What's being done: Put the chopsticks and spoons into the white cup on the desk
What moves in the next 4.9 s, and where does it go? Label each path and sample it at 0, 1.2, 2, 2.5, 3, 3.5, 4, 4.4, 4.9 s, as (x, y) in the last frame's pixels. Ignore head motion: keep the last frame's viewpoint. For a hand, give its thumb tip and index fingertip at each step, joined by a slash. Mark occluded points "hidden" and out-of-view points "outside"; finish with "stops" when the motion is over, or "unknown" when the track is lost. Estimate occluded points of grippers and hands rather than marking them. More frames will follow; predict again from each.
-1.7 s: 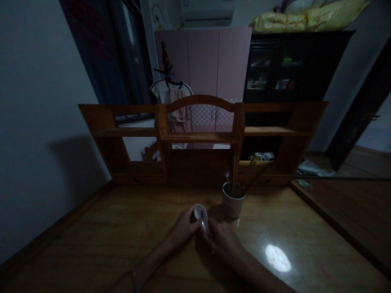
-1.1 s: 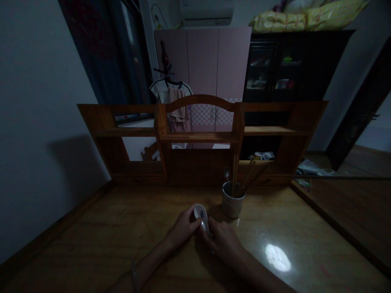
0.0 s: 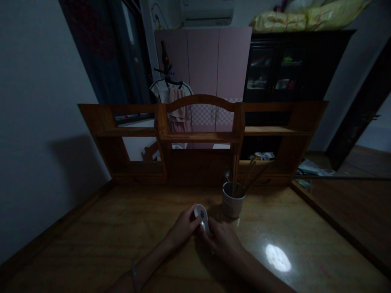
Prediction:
white ceramic spoon: (202, 217) (202, 217) (202, 217) (203, 217) (203, 216) (203, 218) (199, 222) (194, 230) (193, 235)
left hand: (202, 215)/(204, 210) (201, 215)/(204, 211) (204, 213)/(204, 213) (203, 213)/(205, 212) (202, 213)/(204, 211) (204, 214)/(204, 208) (204, 214)/(207, 222) (198, 209)/(198, 223) (195, 204)/(198, 217)
right hand: (203, 230)/(205, 231) (203, 230)/(205, 231) (203, 229)/(205, 231) (204, 227)/(206, 229) (204, 228)/(206, 230) (204, 223)/(204, 229) (210, 226)/(204, 211) (204, 229)/(201, 221) (202, 240)/(197, 240)

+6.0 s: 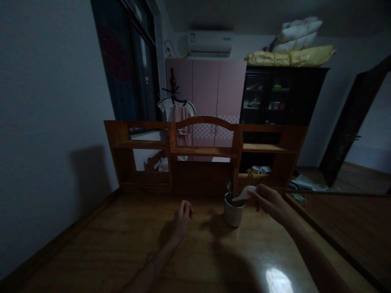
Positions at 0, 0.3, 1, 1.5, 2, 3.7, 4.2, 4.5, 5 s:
white ceramic spoon: (246, 194) (240, 197) (236, 202) (234, 204) stops
left hand: (189, 203)/(191, 210) (188, 203)/(191, 212) (188, 203)/(191, 212) (189, 203)/(191, 212) (190, 203)/(193, 210) (200, 223)/(204, 219) (203, 226)/(208, 220) (203, 229)/(210, 220) (207, 228)/(214, 227)
right hand: (251, 191)/(254, 198) (241, 193)/(246, 200) (238, 203)/(243, 206) (236, 204)/(240, 210) (232, 205)/(242, 213) unknown

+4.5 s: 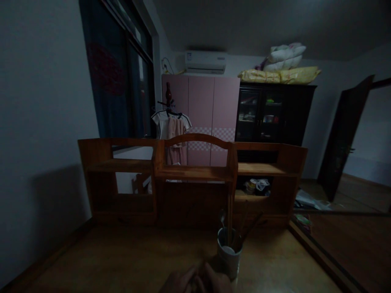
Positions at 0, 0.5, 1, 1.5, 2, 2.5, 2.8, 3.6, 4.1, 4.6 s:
bunch of wooden chopsticks and metal spoons: (232, 225) (232, 225) (232, 225) (232, 225) (232, 225) (232, 225) (232, 225) (232, 225) (232, 225) (224, 223)
left hand: (188, 285)/(199, 268) (193, 286)/(203, 283) (191, 287)/(199, 292) (192, 286)/outside (192, 290)/outside (191, 290)/outside (191, 288)/outside (189, 264)/(195, 261) (188, 262)/(194, 259) (189, 264)/(192, 256)
right hand: (197, 278)/(199, 274) (198, 282)/(199, 286) (198, 287)/(199, 291) (201, 289)/(198, 292) outside outside (199, 290)/outside (211, 286)/(208, 288) (240, 266)/(245, 237) (218, 268)/(224, 240)

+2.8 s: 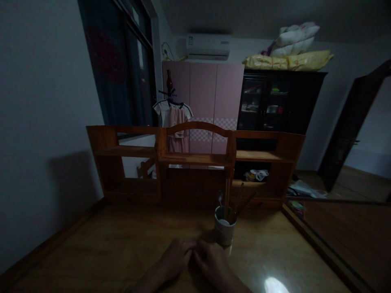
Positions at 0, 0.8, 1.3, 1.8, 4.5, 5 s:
white cup: (225, 227) (225, 227) (225, 227) (219, 227) (201, 236) (197, 236)
bunch of wooden chopsticks and metal spoons: (228, 203) (228, 203) (228, 203) (220, 202) (177, 222) (170, 228)
left hand: (191, 252)/(197, 258) (189, 234)/(195, 232) (189, 232)/(194, 231) (190, 233)/(192, 228) (190, 240)/(192, 224) unknown
right hand: (198, 253)/(198, 257) (207, 247)/(205, 249) (233, 236)/(240, 215) (214, 236)/(221, 216) (207, 252)/(201, 221) (209, 243)/(196, 225)

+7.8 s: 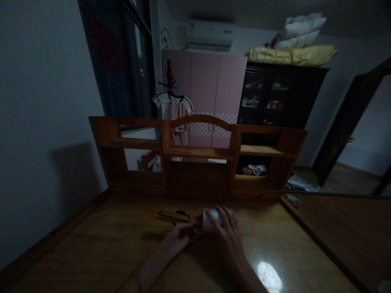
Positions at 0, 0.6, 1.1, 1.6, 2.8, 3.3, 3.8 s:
white ceramic spoon: (199, 230) (198, 230) (198, 229) (199, 228) (190, 231) (189, 230) (188, 229)

